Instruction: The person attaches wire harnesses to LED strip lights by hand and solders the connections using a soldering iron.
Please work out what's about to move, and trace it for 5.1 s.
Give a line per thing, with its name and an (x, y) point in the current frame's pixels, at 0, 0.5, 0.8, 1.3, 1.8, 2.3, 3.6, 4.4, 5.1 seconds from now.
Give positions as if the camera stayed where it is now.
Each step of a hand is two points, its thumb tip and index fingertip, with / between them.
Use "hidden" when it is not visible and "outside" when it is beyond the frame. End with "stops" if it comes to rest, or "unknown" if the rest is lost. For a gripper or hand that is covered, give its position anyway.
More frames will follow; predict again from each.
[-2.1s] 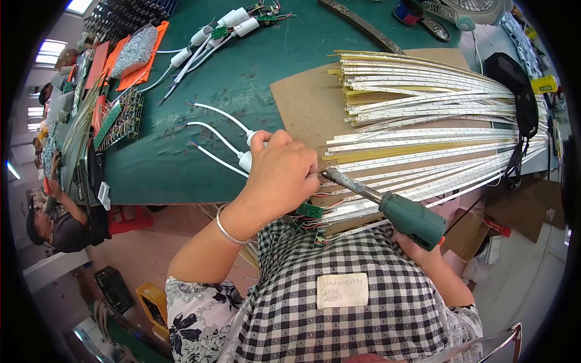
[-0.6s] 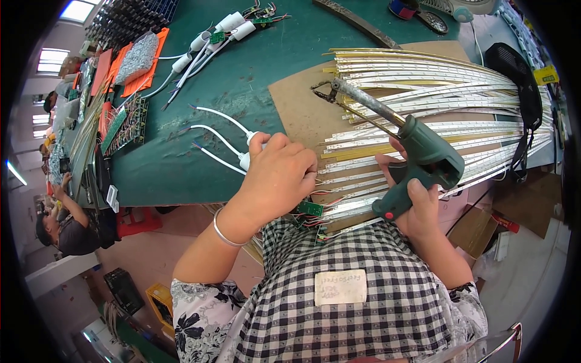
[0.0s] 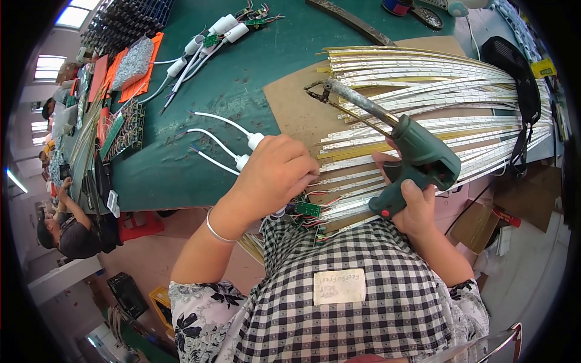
green soldering gun: (415, 142) (409, 143) (411, 142) (424, 154) (407, 212) (401, 211) (460, 180) (463, 173) (439, 179)
white wire harness with circuit board: (257, 142) (258, 144) (255, 144) (253, 145) (252, 145) (251, 145) (251, 148) (249, 167) (249, 167)
white wire harness with circuit board: (236, 33) (236, 33) (236, 33) (236, 33) (236, 33) (236, 33) (236, 33) (232, 33) (250, 148)
right hand: (405, 182)/(402, 136) (399, 186)/(397, 141) (399, 185)/(398, 142) (408, 193)/(403, 153) (398, 233)/(395, 219) (395, 229)/(394, 213) (448, 211)/(438, 179) (448, 200)/(443, 174) (433, 212)/(424, 175)

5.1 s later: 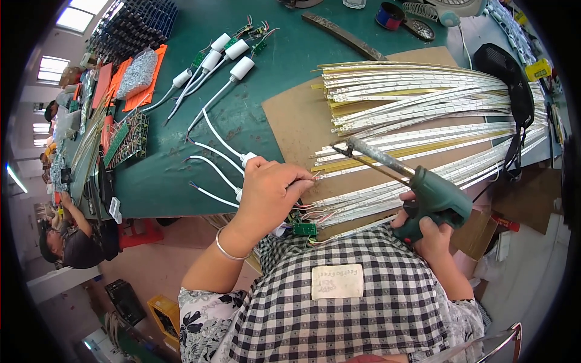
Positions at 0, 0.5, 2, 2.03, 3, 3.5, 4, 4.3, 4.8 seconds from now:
green soldering gun: (430, 187) (421, 208) (400, 216) (400, 216) (402, 217) (400, 217) (413, 214) stops
right hand: (424, 219)/(416, 184) (411, 233)/(408, 207) (394, 236)/(394, 217) (394, 236)/(394, 217) (394, 239)/(401, 212) (393, 238)/(397, 215) stops

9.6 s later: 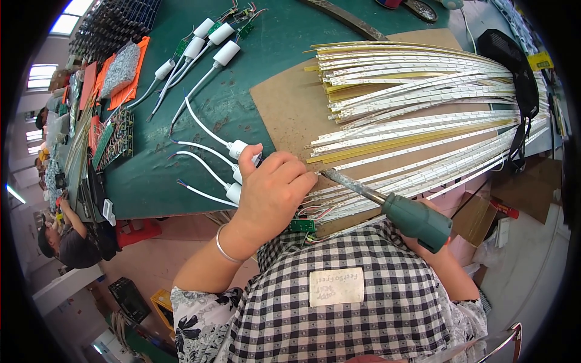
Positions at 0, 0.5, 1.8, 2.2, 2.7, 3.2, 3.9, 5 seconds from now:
green soldering gun: (405, 213) (400, 218) (417, 214) (418, 212) (419, 209) (419, 208) (427, 202) (454, 176)
white wire harness with circuit board: (239, 150) (239, 150) (239, 151) (240, 150) hidden hidden (261, 158) (256, 162)
white LED strip: (405, 149) (405, 149) (405, 149) (405, 149) (405, 149) (405, 149) (413, 169) hidden
right hand: (397, 235)/(404, 208) (394, 233)/(395, 210) (404, 228)/(406, 203) (402, 228)/(406, 202) (404, 225)/(411, 199) (404, 223)/(407, 201) (411, 219)/(411, 203) (440, 203)/(438, 177)

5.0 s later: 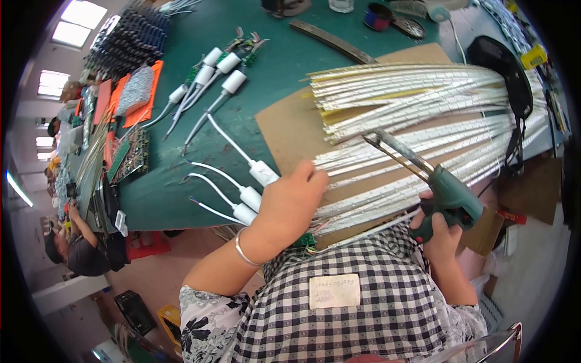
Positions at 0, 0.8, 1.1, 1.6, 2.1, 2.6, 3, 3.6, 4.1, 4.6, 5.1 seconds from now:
green soldering gun: (448, 188) (452, 193) (443, 189) (372, 164) (333, 175) (378, 173) (412, 230) (402, 228) (395, 227) (397, 229) (407, 227)
white wire harness with circuit board: (233, 82) (247, 119) (252, 133) (276, 172) (282, 176) (265, 160) stops
left hand: (323, 191)/(317, 185) (269, 48)/(264, 47) (285, 109)/(282, 106) (310, 215)/(313, 213) (317, 219)/(320, 214) (300, 203)/(307, 196) (297, 207)/(303, 200) (299, 210)/(302, 204) stops
right hand: (434, 214)/(433, 190) (436, 217)/(439, 193) (428, 213)/(427, 190) (358, 213)/(355, 198) (332, 219)/(331, 206) (359, 217)/(358, 205) (398, 247)/(397, 226) (392, 248)/(395, 221) stops

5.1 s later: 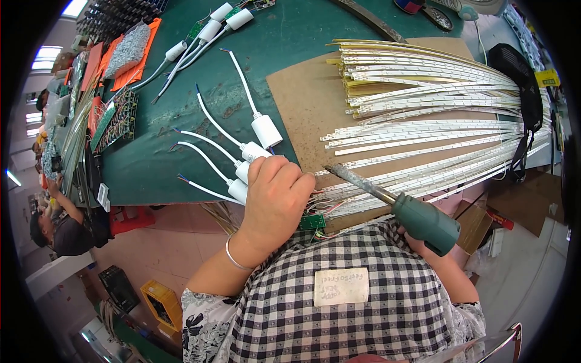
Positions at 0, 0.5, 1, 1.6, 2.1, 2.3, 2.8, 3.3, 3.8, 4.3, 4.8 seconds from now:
green soldering gun: (416, 215) (412, 215) (401, 212) (427, 202) (423, 204) (423, 205) (421, 207) (415, 210) (407, 211) (409, 217) (403, 224)
right hand: (400, 238)/(402, 211) (400, 234)/(406, 206) (396, 234)/(400, 206) (408, 226)/(411, 209) (406, 228)/(407, 210) (406, 228)/(408, 212) (408, 226)/(406, 211) (405, 225)/(403, 211) (401, 233)/(401, 210) (400, 236)/(407, 207) (394, 241)/(399, 214)

